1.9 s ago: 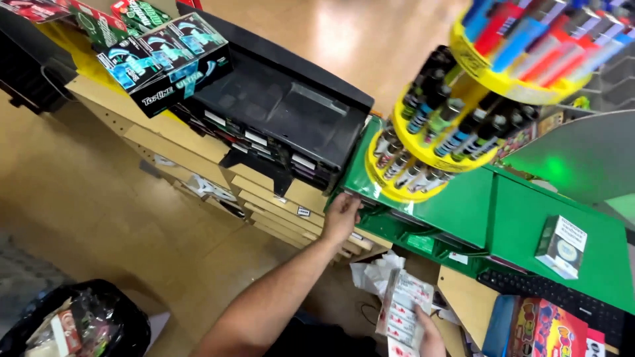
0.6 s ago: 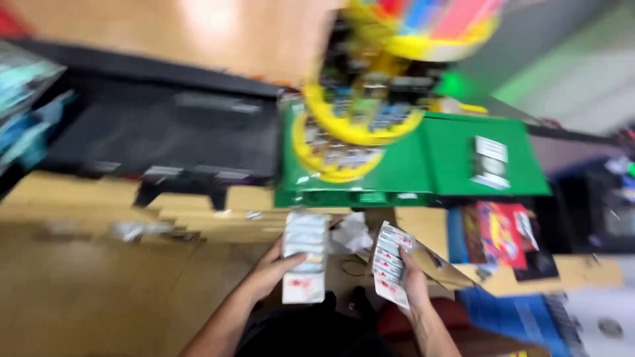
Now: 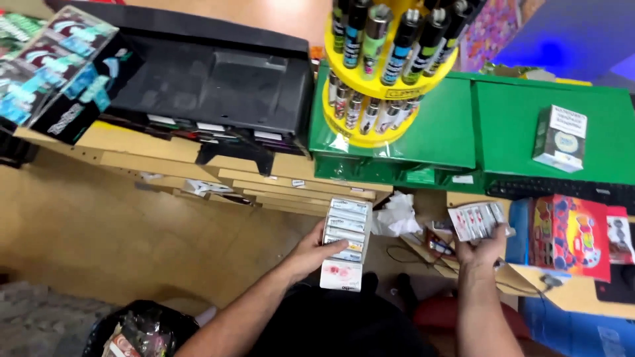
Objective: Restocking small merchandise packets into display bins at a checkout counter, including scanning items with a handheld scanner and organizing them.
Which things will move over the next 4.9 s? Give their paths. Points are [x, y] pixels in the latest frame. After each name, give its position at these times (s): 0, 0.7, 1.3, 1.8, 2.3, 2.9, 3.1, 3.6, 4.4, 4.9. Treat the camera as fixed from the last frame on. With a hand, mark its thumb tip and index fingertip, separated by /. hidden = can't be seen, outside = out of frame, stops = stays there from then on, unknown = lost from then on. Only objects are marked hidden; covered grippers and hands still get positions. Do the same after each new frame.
Mentho Plus box with pink-printed flap: [345, 244] [289, 255] [277, 252] [289, 215] [301, 209] [297, 207] [297, 207] [300, 205] [303, 208] [297, 211]
Mentho Plus box with orange-printed flap: hidden [333, 151] [330, 174] [324, 178] [346, 179] stops
left hand: [347, 248]/[338, 223] [263, 222]/[288, 227] [256, 214]/[281, 213] [260, 177]/[294, 176] [278, 171]/[307, 172] [274, 168]/[304, 169] [273, 168]/[303, 165] [276, 166]/[302, 167] [286, 164]/[307, 179] [284, 166]/[296, 177]
right hand: [504, 221]/[486, 211] [361, 149]/[350, 153] [339, 194]/[338, 197] [330, 199]/[318, 209] [350, 185]/[357, 181] [358, 174]/[353, 162] [398, 190]/[406, 181] [488, 224]/[498, 223] [290, 181]/[287, 161] [294, 191]/[294, 161]

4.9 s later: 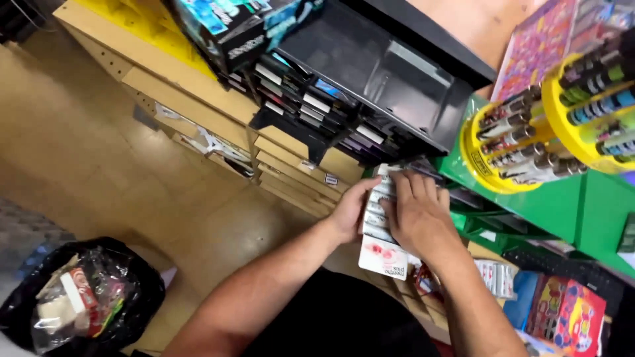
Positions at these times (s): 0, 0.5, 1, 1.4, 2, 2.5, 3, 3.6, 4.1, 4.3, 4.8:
Mentho Plus box with pink-printed flap: [380, 224] [379, 225] [388, 221] [385, 221] [394, 222] [387, 222] [398, 222] stops
single silver-white mint packet: hidden hidden [446, 201] [408, 193] [469, 268] [537, 334] [508, 285] [417, 214] [415, 217] [413, 223] [419, 228]
left hand: [383, 176]/[389, 191] [381, 178]/[394, 190] [378, 176]/[408, 189] [381, 176]/[400, 194] [385, 177]/[406, 191] [381, 177]/[401, 187] [385, 180]/[405, 190] [391, 173]/[411, 187] [394, 174]/[412, 187] [395, 174]/[412, 187] [384, 176]/[406, 188]
right hand: [385, 204]/[394, 175] [380, 203]/[390, 177] [426, 207]/[425, 198] [401, 194]/[406, 186] [463, 248]/[443, 247] [519, 319]/[520, 327] [499, 273]/[492, 276] [413, 217]/[407, 191] [415, 224]/[401, 201] [409, 228]/[401, 202] [414, 232]/[406, 213]

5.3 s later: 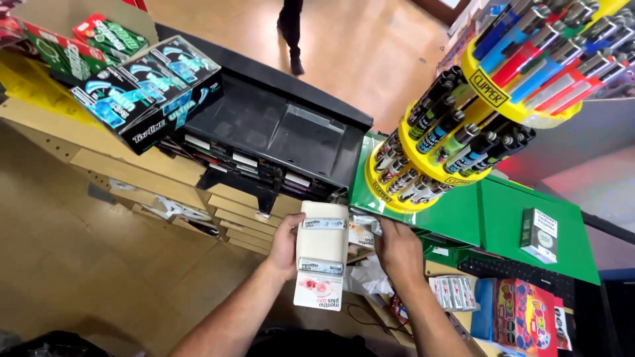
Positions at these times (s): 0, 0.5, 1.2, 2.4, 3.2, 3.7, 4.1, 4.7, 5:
Mentho Plus box with pink-printed flap: [321, 255] [320, 254] [318, 253] [314, 277] [317, 289] [317, 286] [315, 283] [323, 269] [344, 263]
Mentho Plus box with orange-printed flap: [362, 231] [362, 231] [354, 229] [350, 202] hidden hidden hidden hidden hidden
single silver-white mint packet: [377, 228] [372, 224] [371, 230] [372, 222] [360, 213] [372, 216] [378, 224] [376, 271] [373, 285]
left hand: [309, 213]/[330, 220] [306, 214]/[330, 221] [306, 213]/[336, 218] [301, 242]/[325, 254] [312, 266]/[330, 278] [306, 269]/[323, 277] [308, 259]/[325, 268] [305, 242]/[332, 250] [331, 236]/[347, 248]
right hand: [382, 235]/[378, 218] [364, 229]/[369, 221] [367, 234]/[361, 218] [369, 216]/[372, 203] [358, 213]/[369, 222] [367, 215]/[381, 199] [368, 213]/[393, 205] [379, 266]/[369, 252] [370, 276]/[367, 265]

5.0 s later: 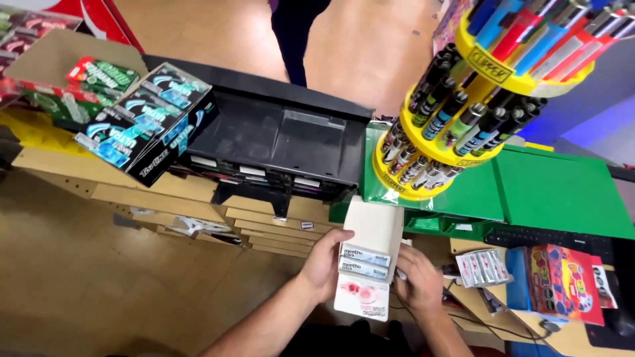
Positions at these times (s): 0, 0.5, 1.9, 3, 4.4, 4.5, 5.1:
Mentho Plus box with pink-printed flap: [368, 258] [369, 258] [358, 299] [348, 326] outside outside outside
Mentho Plus box with pale blue-white flap: hidden hidden [414, 246] [388, 250] [267, 317] [259, 321] outside
single silver-white mint packet: [401, 274] [388, 268] [440, 254] [423, 249] hidden hidden [282, 342]
bunch of silver-blue mint packets: hidden hidden hidden [387, 253] [269, 314] [262, 318] outside
left hand: [351, 233]/[369, 241] [363, 234]/[375, 248] [352, 279]/[360, 271] [354, 300]/[367, 295] outside outside outside/[249, 341]
right hand: [397, 266]/[392, 255] [378, 277]/[379, 253] [426, 259]/[422, 232] [399, 245]/[405, 233] unknown

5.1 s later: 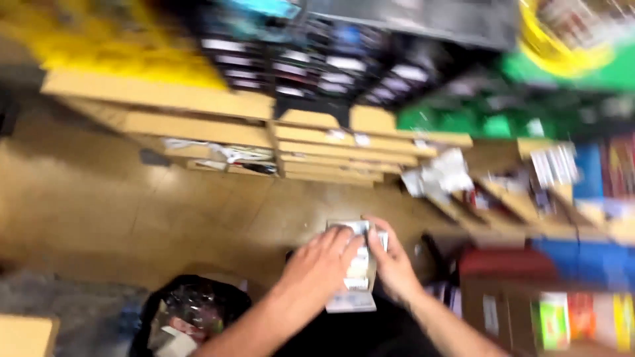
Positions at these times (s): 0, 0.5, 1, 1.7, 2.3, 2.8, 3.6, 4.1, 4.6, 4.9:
Mentho Plus box with pale blue-white flap: [352, 266] [439, 255] [495, 247] [477, 244] [497, 243] outside outside stops
single silver-white mint packet: [382, 240] [501, 240] [556, 231] [537, 227] [555, 237] outside outside outside [598, 210] hidden
bunch of silver-blue mint packets: [355, 260] [476, 253] [545, 244] [524, 239] [552, 248] [588, 191] [449, 195] [520, 178] [614, 192] [546, 182]
left hand: [344, 260]/[359, 238] [460, 262]/[460, 260] [556, 250]/[556, 238] [519, 255]/[521, 218] [558, 268]/[552, 236] [600, 213]/[596, 179] [451, 205]/[459, 188] [529, 197]/[525, 171] [627, 213]/[618, 192] [553, 200]/[550, 178]
right hand: [371, 234]/[365, 222] [495, 230]/[479, 217] [555, 222]/[534, 209] [537, 217]/[517, 211] [556, 227]/[537, 217] outside outside outside [598, 214]/[604, 216] [585, 162]/[605, 155]

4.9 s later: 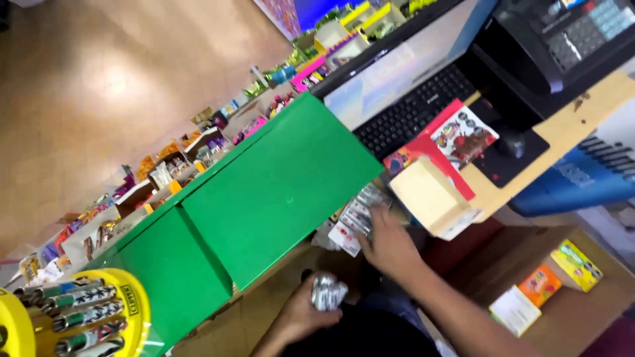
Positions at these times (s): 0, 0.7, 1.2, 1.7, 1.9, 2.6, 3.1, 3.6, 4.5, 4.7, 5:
bunch of silver-blue mint packets: [327, 293] [354, 270] [356, 267] [356, 258] [354, 259] [400, 247] [408, 245] stops
bunch of red-and-white mint packets: hidden hidden hidden hidden [336, 243] [411, 202] [418, 193] [420, 192] [419, 190] [422, 193] [425, 194]
left hand: [339, 313]/[334, 277] [354, 291]/[351, 253] [357, 289]/[350, 253] [360, 277]/[347, 244] [359, 275]/[348, 244] [400, 275]/[387, 199] [409, 270]/[391, 192] [413, 269]/[394, 191] stops
right hand: [355, 231]/[369, 206] [355, 234]/[360, 200] [345, 239]/[342, 207] [329, 245]/[323, 217] [348, 257]/[340, 229] [421, 222]/[397, 190] [434, 208]/[399, 167] [417, 181]/[402, 162] [427, 202]/[407, 177] [428, 192]/[400, 178] [426, 188]/[411, 176]

